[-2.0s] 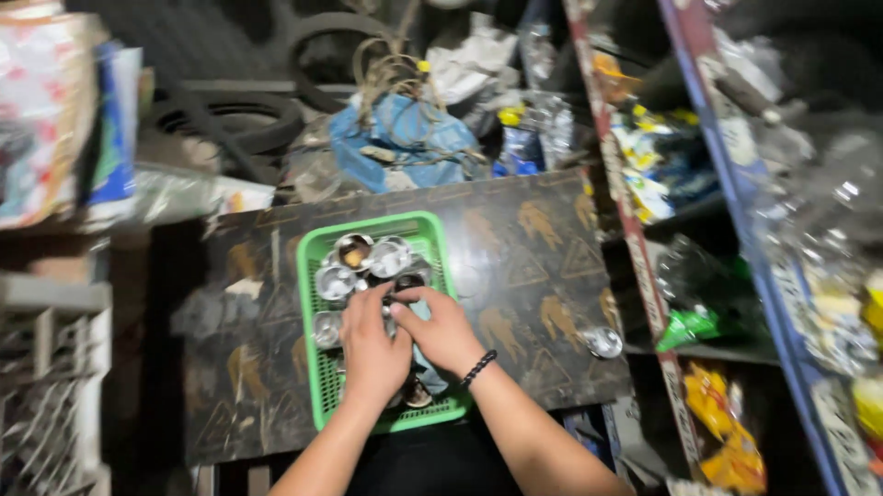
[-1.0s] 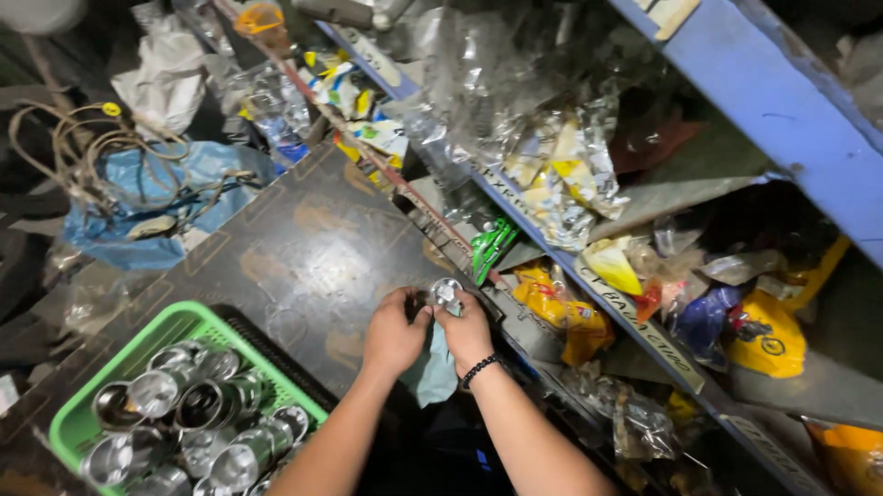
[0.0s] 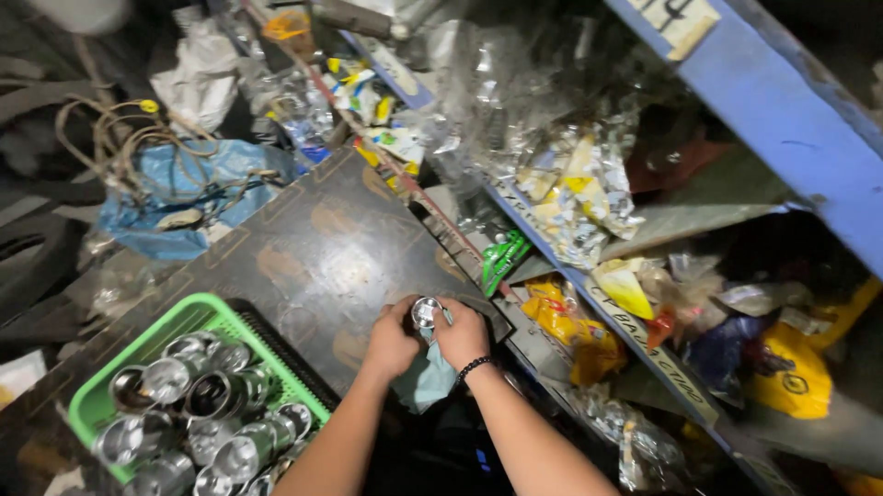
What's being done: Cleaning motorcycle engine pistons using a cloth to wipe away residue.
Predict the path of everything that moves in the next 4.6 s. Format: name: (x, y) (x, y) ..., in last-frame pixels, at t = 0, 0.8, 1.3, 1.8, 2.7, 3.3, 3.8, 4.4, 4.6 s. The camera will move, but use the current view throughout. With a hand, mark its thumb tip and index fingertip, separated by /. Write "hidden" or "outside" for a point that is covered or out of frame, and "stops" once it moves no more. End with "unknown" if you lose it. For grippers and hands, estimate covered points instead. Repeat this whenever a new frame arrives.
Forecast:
silver metal piston: (426, 313) (312, 362) (274, 403) (254, 411) (230, 413) (237, 411) (254, 412) (220, 415) (246, 415)
light blue cloth: (432, 375) (334, 363) (224, 403) (202, 417) (230, 417) (256, 468) (279, 446) (153, 463) (159, 416)
left hand: (426, 342)/(417, 298) (330, 386)/(282, 349) (279, 429)/(245, 404) (250, 441)/(224, 417) (236, 448)/(180, 414) (233, 449)/(179, 426) (247, 458)/(198, 421) (216, 449)/(178, 425) (232, 461)/(194, 429)
right hand: (438, 311)/(438, 303) (333, 333)/(328, 313) (218, 434)/(217, 384) (194, 485)/(199, 411) (240, 412)/(228, 407) (231, 429)/(225, 401) (241, 394)/(232, 400) outside/(153, 457) (193, 464)/(196, 419)

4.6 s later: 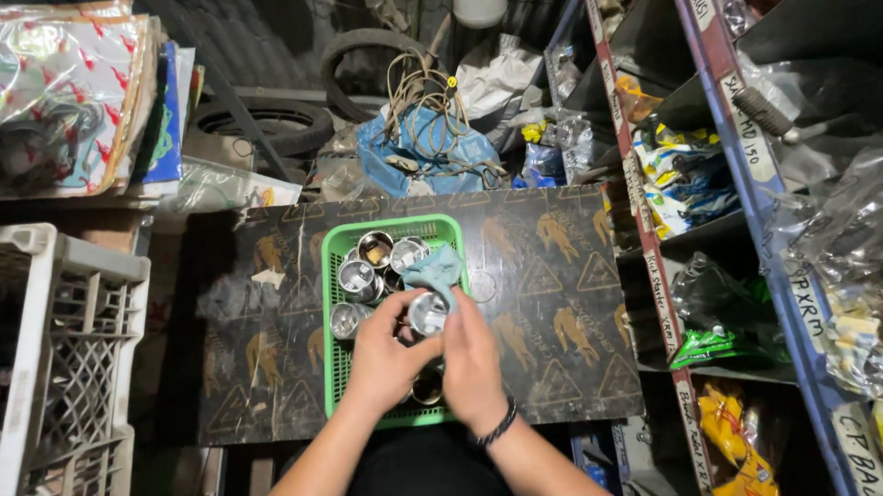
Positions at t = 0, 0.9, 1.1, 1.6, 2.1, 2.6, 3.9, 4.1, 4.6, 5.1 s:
silver metal piston: (428, 314) (393, 308) (418, 312) (395, 302) (425, 326) (407, 310) (412, 339) (414, 337) (415, 337) (400, 328)
light blue cloth: (436, 273) (423, 302) (434, 289) (423, 329) (440, 295) (435, 308) (411, 304) (419, 311) (426, 309) (412, 306)
left hand: (440, 341)/(426, 298) (407, 332)/(393, 290) (431, 342)/(410, 294) (414, 318)/(389, 282) (447, 347)/(427, 303) (424, 319)/(404, 296) (402, 315)/(431, 328) (409, 314)/(438, 330) (406, 312)/(434, 333) (393, 314)/(411, 303)
right hand: (451, 323)/(443, 293) (431, 343)/(428, 309) (451, 328)/(437, 298) (460, 320)/(416, 303) (476, 309)/(438, 303) (451, 336)/(442, 310) (441, 348)/(432, 337) (451, 333)/(438, 326) (421, 350)/(437, 307) (406, 354)/(416, 310)

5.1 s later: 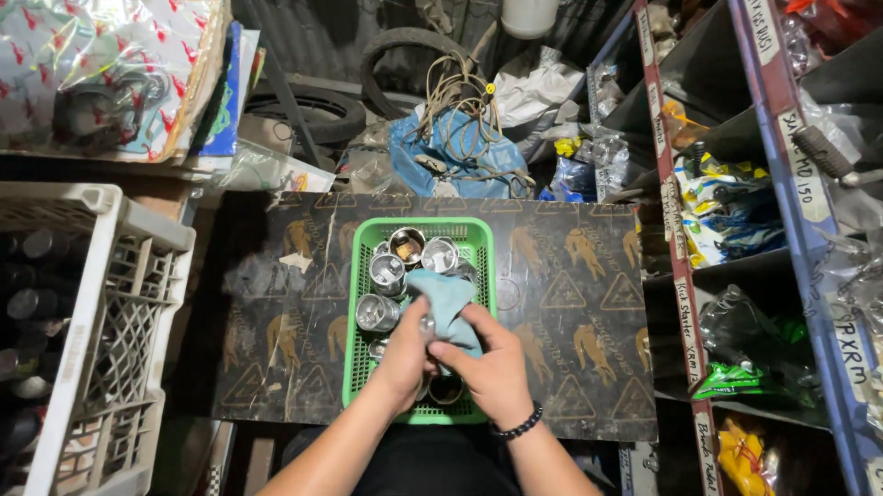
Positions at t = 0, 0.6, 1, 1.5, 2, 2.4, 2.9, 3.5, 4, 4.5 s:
silver metal piston: (430, 327) (433, 327) hidden hidden hidden hidden (418, 319) stops
light blue cloth: (447, 306) (450, 308) (437, 317) (438, 318) (440, 318) (441, 303) (445, 295) (438, 287) (434, 298) (446, 294)
left hand: (426, 312)/(443, 303) (424, 307)/(453, 318) (412, 304)/(442, 309) (423, 282)/(441, 316) (424, 283)/(441, 312) (433, 289)/(432, 292) (399, 286)/(429, 314) (410, 285)/(422, 311) (398, 280)/(429, 310) (399, 284)/(430, 315)
right hand: (436, 353)/(449, 311) (436, 349)/(451, 307) (425, 351)/(442, 306) (426, 345)/(443, 310) (425, 344)/(441, 308) (428, 332)/(439, 306) (449, 326)/(444, 305) (442, 337)/(435, 311) (447, 333)/(430, 315) (452, 328)/(445, 298)

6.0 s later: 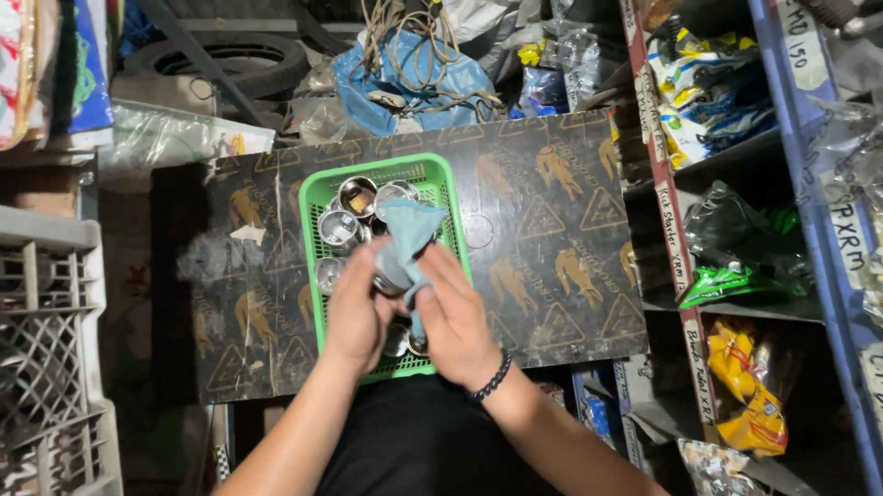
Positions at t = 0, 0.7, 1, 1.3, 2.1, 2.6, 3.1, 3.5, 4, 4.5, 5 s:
silver metal piston: (388, 271) (375, 268) (402, 279) (386, 268) (390, 290) (381, 289) (398, 281) (412, 290) (396, 295) (403, 279) (426, 313)
light blue cloth: (408, 240) (401, 253) (409, 238) (427, 258) (403, 258) (400, 277) (429, 268) (433, 269) (410, 265) (426, 258) (439, 304)
left hand: (363, 248)/(392, 238) (354, 245)/(377, 264) (403, 266)/(410, 242) (366, 253)/(390, 239) (383, 271)/(393, 248) (373, 264)/(380, 254) (400, 288)/(392, 254) (405, 277)/(414, 264) (391, 267)/(403, 259) (406, 280)/(409, 250) (434, 306)/(429, 272)
right hand: (425, 287)/(404, 250) (418, 306)/(402, 264) (431, 281)/(413, 240) (468, 284)/(422, 282) (413, 294)/(387, 259) (405, 303)/(390, 280) (421, 291)/(418, 288) (425, 278)/(419, 279) (415, 286)/(397, 281) (438, 272)/(410, 273) (442, 270)/(431, 289)

